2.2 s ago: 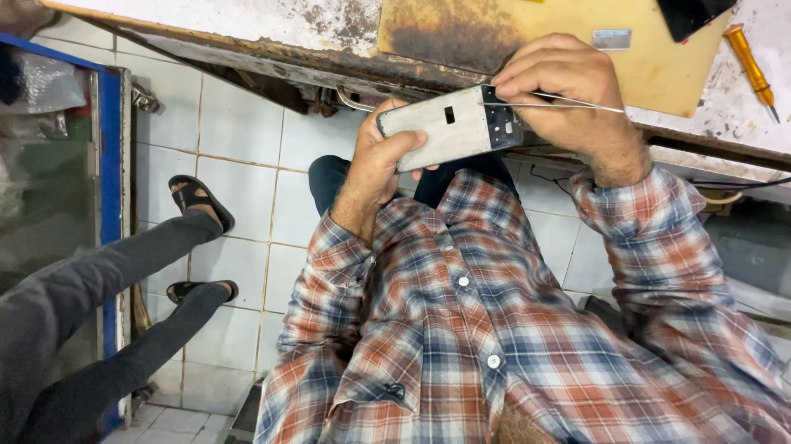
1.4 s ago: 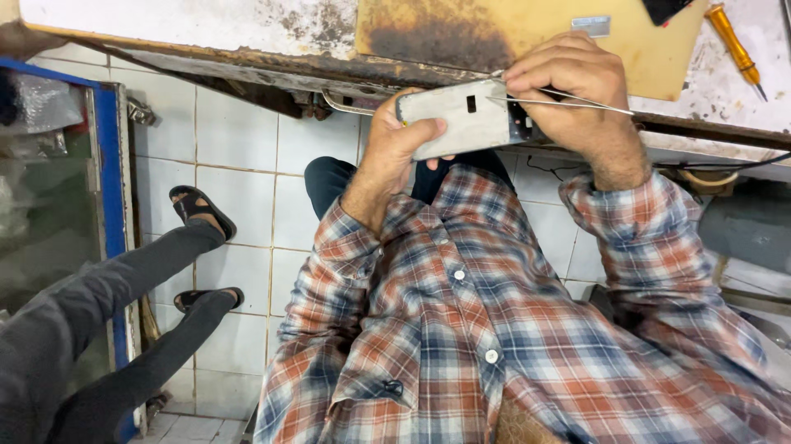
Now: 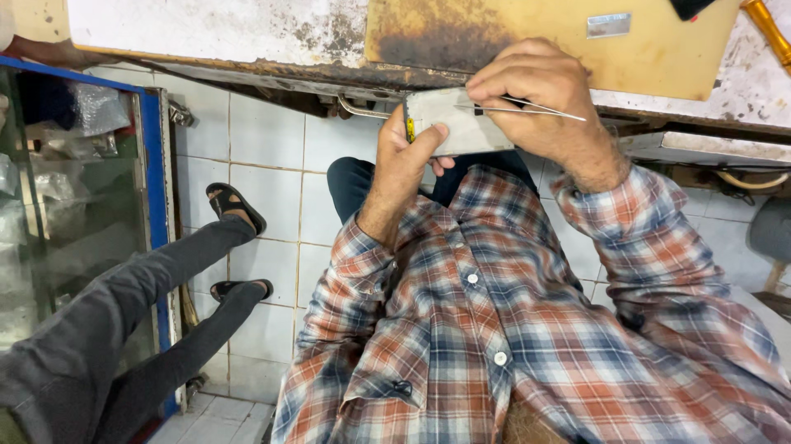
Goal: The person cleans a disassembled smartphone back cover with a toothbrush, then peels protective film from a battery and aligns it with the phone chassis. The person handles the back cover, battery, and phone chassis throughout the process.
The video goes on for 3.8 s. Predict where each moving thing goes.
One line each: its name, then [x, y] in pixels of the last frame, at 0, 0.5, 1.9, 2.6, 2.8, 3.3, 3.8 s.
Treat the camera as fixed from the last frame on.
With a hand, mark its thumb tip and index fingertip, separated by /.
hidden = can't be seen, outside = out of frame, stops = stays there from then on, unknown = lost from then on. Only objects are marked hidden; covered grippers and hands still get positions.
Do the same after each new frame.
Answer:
metal tweezers: [522, 110] [519, 117] [512, 112] [509, 111] [500, 109] [503, 106] [498, 100]
right hand: [485, 105]/[486, 102] [466, 102]/[471, 101] [470, 113]/[471, 110] [466, 108]/[467, 105] [460, 111]/[461, 106] [455, 104]/[454, 101] [452, 103]/[456, 98]

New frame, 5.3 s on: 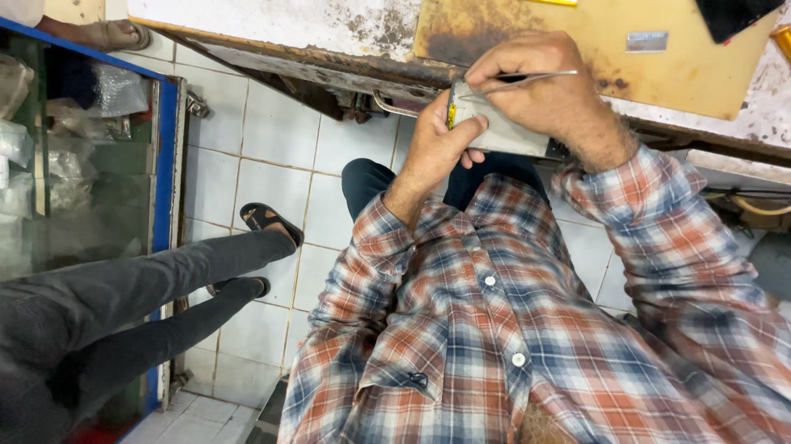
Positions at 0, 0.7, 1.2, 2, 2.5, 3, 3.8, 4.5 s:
metal tweezers: [522, 80] [519, 80] [514, 84] [510, 90] [510, 84] [513, 83] [511, 82] [580, 104]
right hand: [479, 86]/[481, 80] [483, 79]/[482, 76] [470, 88]/[473, 87] [469, 94]/[469, 90] [469, 88]/[473, 82] [475, 86]/[477, 81] [469, 88]/[470, 81] [536, 95]/[542, 94]

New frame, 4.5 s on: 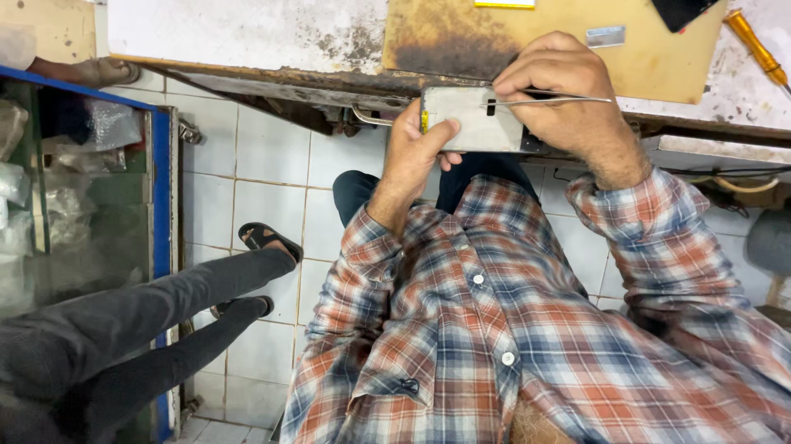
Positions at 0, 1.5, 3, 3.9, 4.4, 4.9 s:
metal tweezers: [548, 100] [608, 104] [608, 106] [612, 97] [587, 96] [590, 95]
right hand: [504, 95]/[510, 93] [556, 93]/[564, 94] [554, 95]/[564, 92] [550, 84]/[562, 86] [540, 95]/[547, 90] [532, 91]/[539, 88]

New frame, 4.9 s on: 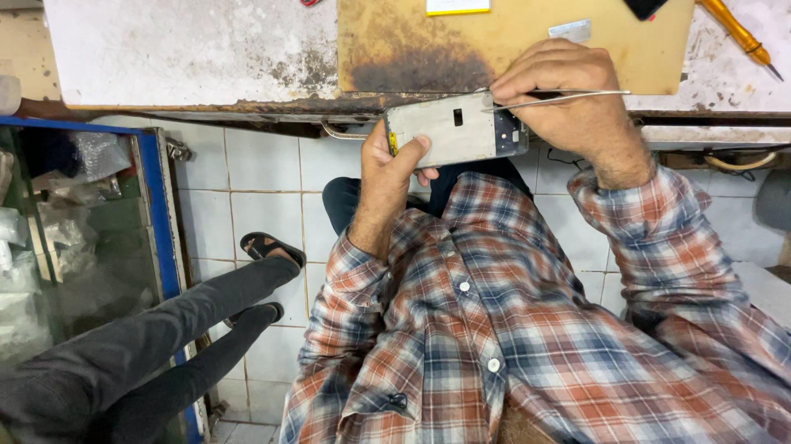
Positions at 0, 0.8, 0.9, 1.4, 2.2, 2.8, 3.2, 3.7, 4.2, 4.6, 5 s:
metal tweezers: [556, 97] [550, 95] [533, 106] [532, 109] [531, 107] [517, 105] [514, 103] [521, 98] [501, 102] [496, 96] [501, 100]
right hand: [495, 97]/[503, 95] [489, 93]/[494, 92] [479, 104]/[486, 101] [475, 105]/[482, 104] [480, 100]/[483, 98] [470, 108]/[477, 103] [466, 105]/[475, 100] [461, 99]/[470, 98] [456, 107]/[457, 102] stops

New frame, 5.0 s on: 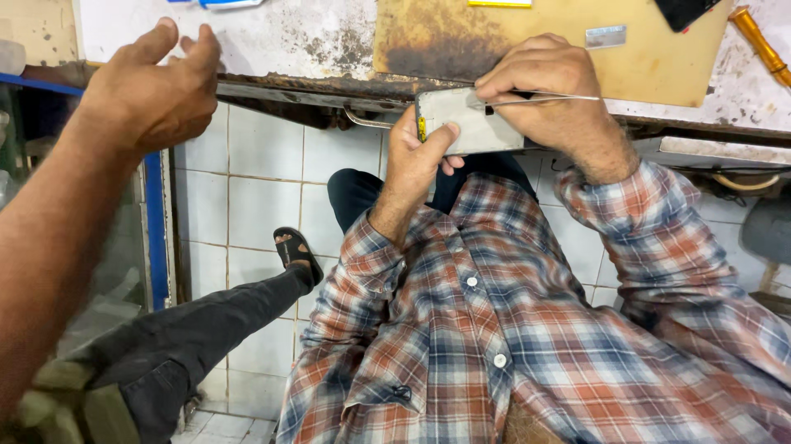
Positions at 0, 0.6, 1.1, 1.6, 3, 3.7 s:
metal tweezers: [535, 99] [516, 95] [530, 98] [528, 98] [503, 97] [474, 98]
right hand: [487, 100]/[493, 97] [466, 101]/[472, 96] [477, 94]/[480, 91] [484, 99]/[486, 96] [444, 97]/[450, 95] [431, 101]/[427, 97]

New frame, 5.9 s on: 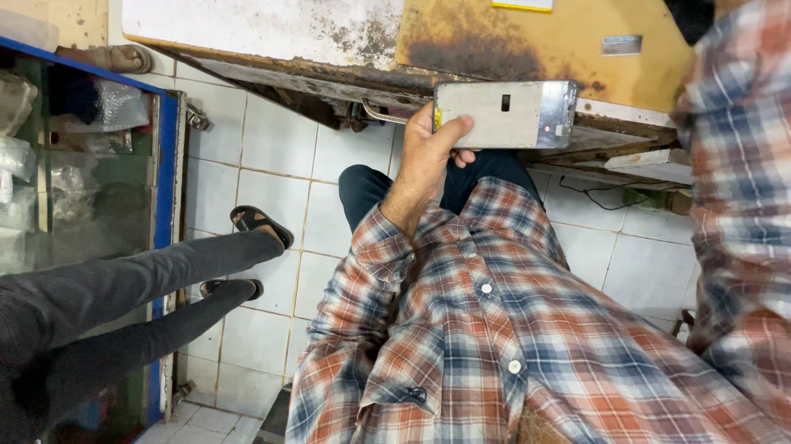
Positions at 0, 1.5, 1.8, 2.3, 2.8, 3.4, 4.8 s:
silver phone chassis: [504, 115] [458, 110] [461, 118] [478, 98] [480, 95] [474, 101] [469, 106]
white toothbrush: hidden [531, 78] [542, 87] [536, 80] [471, 120] [504, 100] [455, 90]
left hand: [463, 117]/[468, 109] [423, 120]/[423, 109] [423, 120]/[425, 107] [443, 118]/[441, 106] [448, 118]/[445, 109] [441, 119]/[440, 106] [442, 117]/[442, 102]
right hand: [568, 12]/outside [567, 93]/[541, 87] [559, 83]/[527, 77] [553, 116]/[542, 101] [506, 132]/[490, 114] [532, 111]/[507, 104] [492, 100]/[472, 90]

